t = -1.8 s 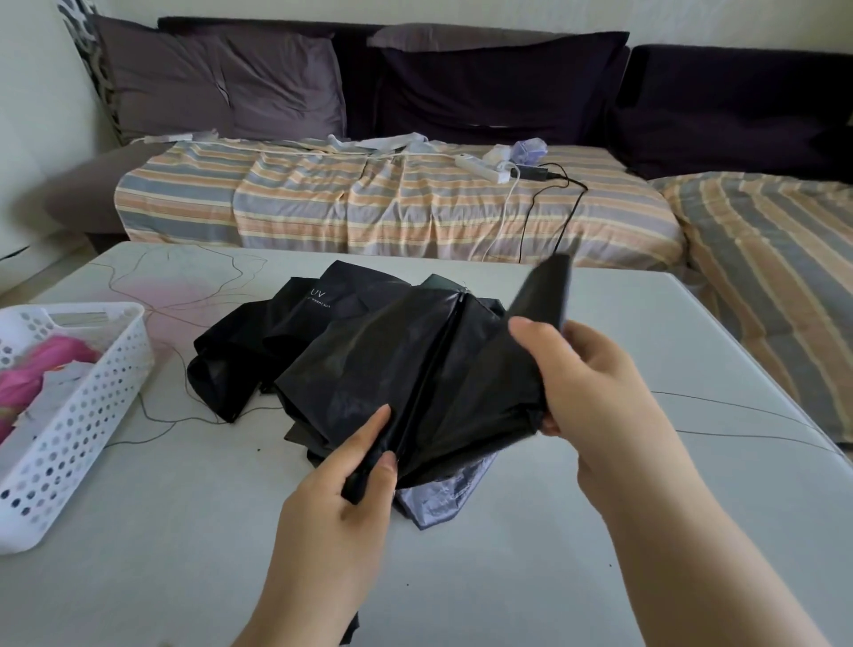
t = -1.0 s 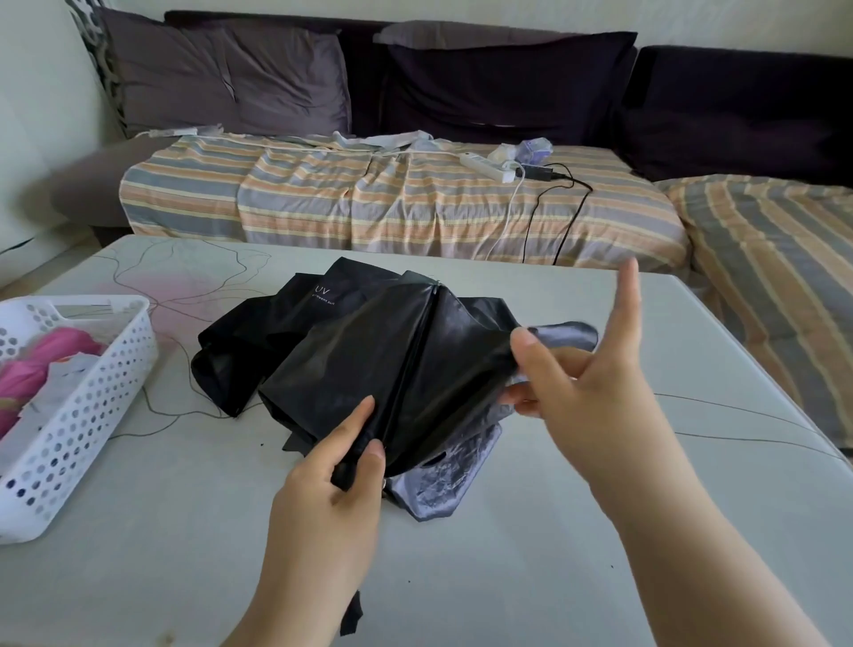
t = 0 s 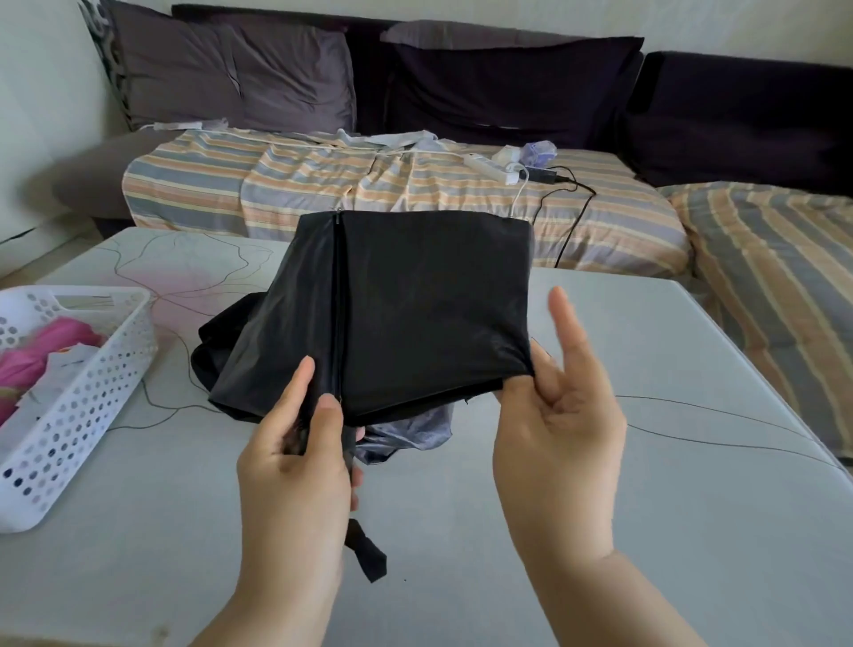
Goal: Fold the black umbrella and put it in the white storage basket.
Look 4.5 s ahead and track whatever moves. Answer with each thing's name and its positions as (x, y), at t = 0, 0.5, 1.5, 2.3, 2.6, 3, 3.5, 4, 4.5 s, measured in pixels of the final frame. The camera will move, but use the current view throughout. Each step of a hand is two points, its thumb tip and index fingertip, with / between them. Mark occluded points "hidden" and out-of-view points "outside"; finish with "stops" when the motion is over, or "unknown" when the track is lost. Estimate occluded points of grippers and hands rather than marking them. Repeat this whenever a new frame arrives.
black folding umbrella with green lining: (367, 331) (376, 342) (420, 400) (445, 442) (447, 481) (435, 484) (426, 455) (424, 452) (444, 460)
left hand: (328, 392)/(318, 350) (353, 401)/(342, 353) (390, 451)/(310, 354) (413, 494)/(419, 450) (411, 523)/(422, 482) (400, 531)/(411, 491) (373, 490)/(401, 448) (365, 492)/(394, 454) (387, 493)/(417, 451)
right hand: (514, 377)/(552, 288) (458, 334)/(444, 322) (444, 374)/(425, 349) (486, 390)/(479, 342) (450, 404)/(408, 408) (434, 415)/(403, 449) (417, 397)/(405, 398) (395, 377)/(405, 388) (381, 357)/(411, 358)

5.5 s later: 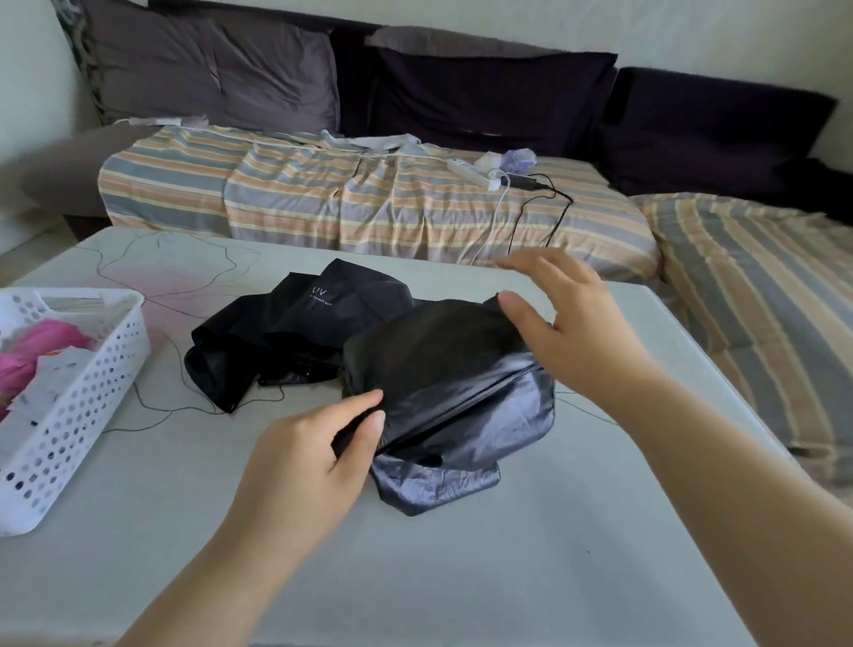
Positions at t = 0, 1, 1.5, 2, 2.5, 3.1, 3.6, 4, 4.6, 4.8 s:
black folding umbrella with green lining: (443, 394) (433, 357) (455, 351) (425, 352) (409, 344) (389, 332) (358, 357) (369, 351) (391, 352) (400, 347)
left hand: (384, 418)/(388, 396) (382, 370)/(409, 400) (431, 392)/(429, 404) (405, 393)/(401, 401) (372, 387)/(368, 395) (358, 379)/(353, 383) (333, 383)/(323, 388) (340, 386)/(335, 387) (350, 393)/(344, 390) (350, 392)/(342, 381)
right hand: (500, 286)/(494, 255) (434, 382)/(450, 334) (465, 373)/(483, 333) (439, 393)/(480, 302) (526, 370)/(517, 325) (516, 392)/(526, 353) (499, 378)/(478, 354) (507, 377)/(484, 305) (511, 352)/(504, 396) (561, 339)/(557, 387)

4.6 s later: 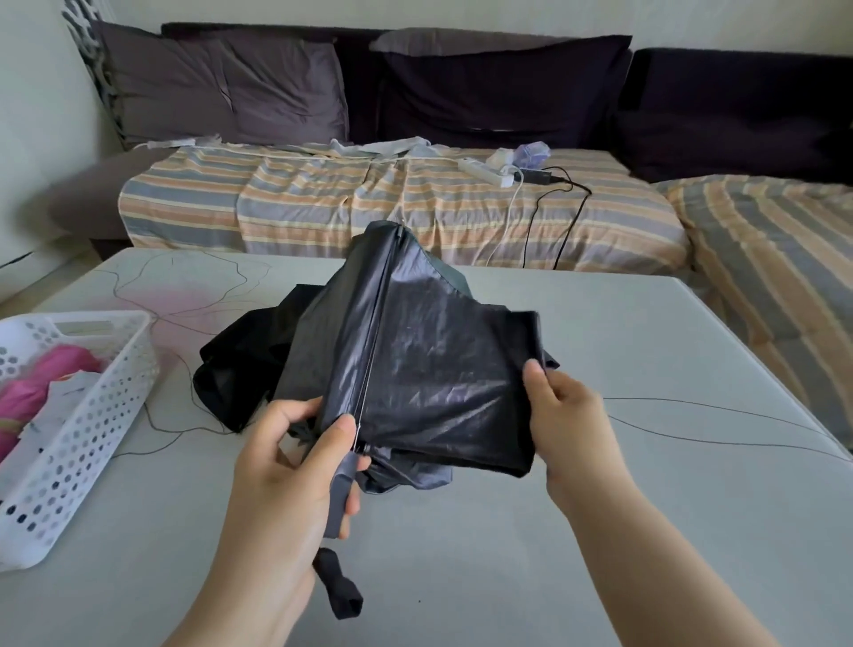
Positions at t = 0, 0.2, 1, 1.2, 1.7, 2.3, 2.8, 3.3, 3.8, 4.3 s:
black folding umbrella with green lining: (393, 367) (402, 362) (358, 356) (377, 362) (377, 388) (410, 424) (421, 422) (445, 436) (452, 436) (452, 468)
left hand: (348, 414)/(341, 412) (349, 413)/(340, 401) (317, 389)/(297, 334) (321, 396)/(298, 349) (385, 446)/(394, 398) (389, 450)/(397, 475) (374, 447)/(370, 452) (372, 470)/(376, 486) (378, 478)/(375, 506) (392, 467)/(391, 438)
right hand: (526, 360)/(520, 409) (580, 345)/(579, 399) (448, 388)/(422, 399) (493, 369)/(454, 405) (437, 326)/(441, 368) (407, 328)/(386, 299) (517, 335)/(510, 322) (549, 285)/(532, 323) (519, 301)/(546, 326) (474, 343)/(486, 377)

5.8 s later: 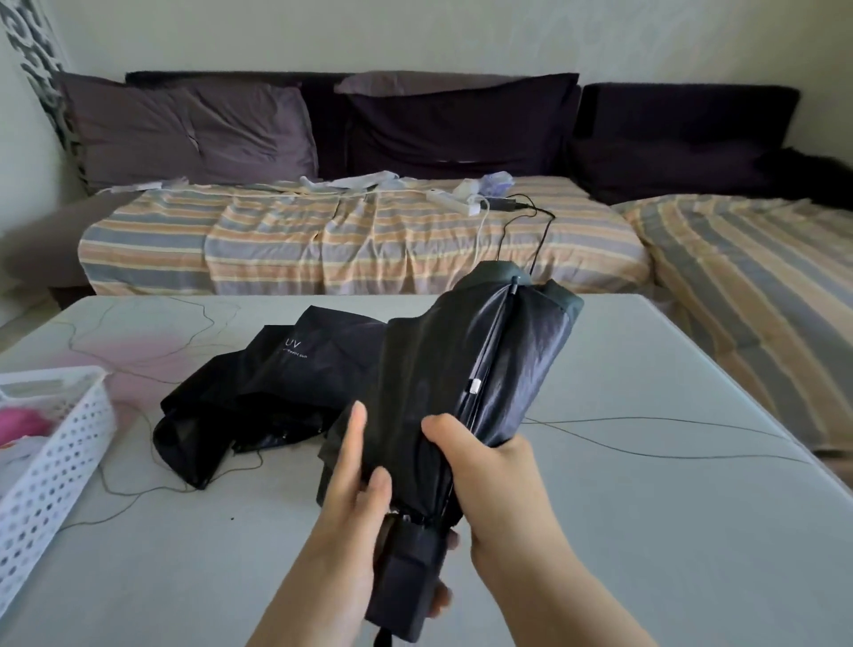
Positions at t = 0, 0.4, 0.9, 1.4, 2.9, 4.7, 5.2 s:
black folding umbrella with green lining: (446, 400) (467, 387) (391, 376) (411, 389) (343, 315) (520, 367) (466, 402)
left hand: (411, 476)/(362, 384) (440, 464)/(433, 414) (335, 446)/(373, 439) (353, 451)/(361, 420) (284, 408)/(265, 353) (464, 466)/(460, 556) (435, 467)/(434, 530)
right hand: (423, 430)/(420, 445) (425, 410)/(430, 430) (448, 419)/(450, 388) (508, 421)/(501, 411) (488, 401)/(503, 293) (486, 396)/(418, 374) (502, 377)/(510, 326)

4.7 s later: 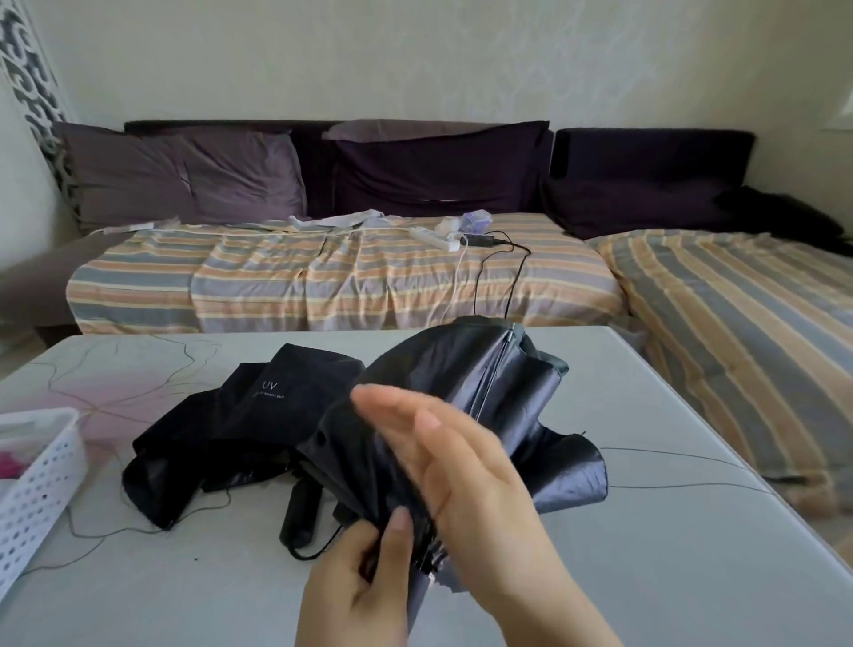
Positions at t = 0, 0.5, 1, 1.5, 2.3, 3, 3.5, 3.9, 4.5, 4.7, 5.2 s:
black folding umbrella with green lining: (446, 407) (405, 440) (392, 444) (372, 492) (318, 518) (340, 546) (348, 549) (353, 550) (347, 534) (350, 542) (358, 544)
left hand: (403, 500)/(393, 588) (373, 502)/(375, 564) (387, 517)/(280, 443) (366, 504)/(318, 455) (302, 512)/(267, 568) (288, 562)/(238, 614) (298, 569)/(252, 625) (291, 580)/(264, 629) (287, 562)/(264, 598) (283, 578)/(273, 625) (296, 567)/(263, 618)
right hand: (402, 436)/(345, 417) (437, 416)/(446, 368) (438, 418)/(460, 411) (337, 403)/(327, 409) (284, 401)/(241, 412) (266, 429)/(258, 449) (271, 424)/(266, 442) (283, 447)/(277, 460) (245, 408)/(295, 404) (272, 414)/(343, 405) (272, 411)/(291, 418)

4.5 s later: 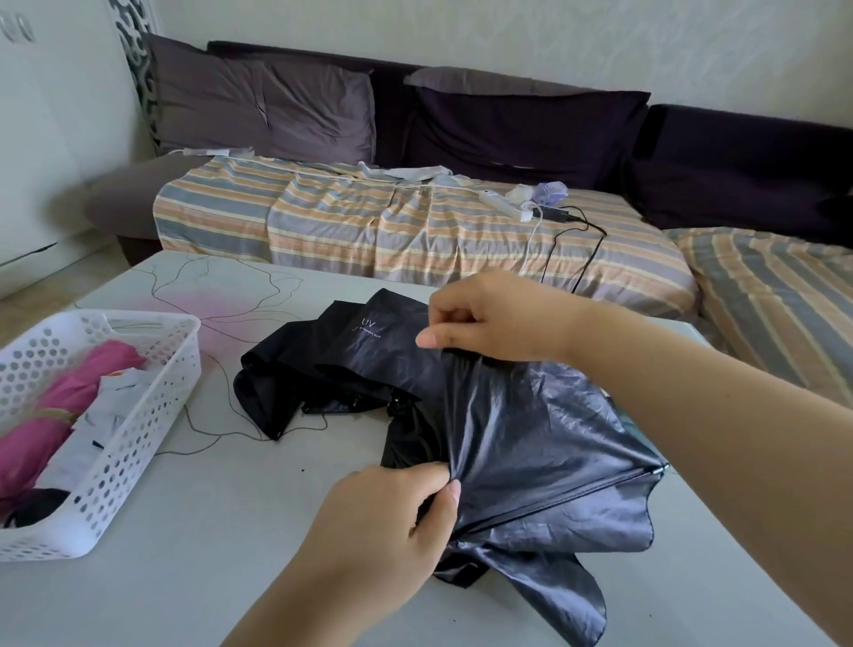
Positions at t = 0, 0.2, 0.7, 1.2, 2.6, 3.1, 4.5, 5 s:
black folding umbrella with green lining: (513, 474) (525, 481) (531, 485) (538, 486) (516, 364) (531, 359) (519, 355) (539, 359)
left hand: (462, 488)/(433, 515) (467, 501)/(447, 540) (470, 494)/(433, 532) (486, 503)/(495, 480) (486, 412)/(495, 429) (503, 414)/(507, 434) (490, 418)/(495, 427) (507, 428)/(507, 427)
right hand: (411, 341)/(452, 346) (447, 351)/(506, 355) (441, 348)/(464, 358) (403, 364)/(456, 332) (544, 392)/(563, 428) (512, 424)/(521, 420) (499, 416)/(518, 399) (566, 417)/(578, 376)

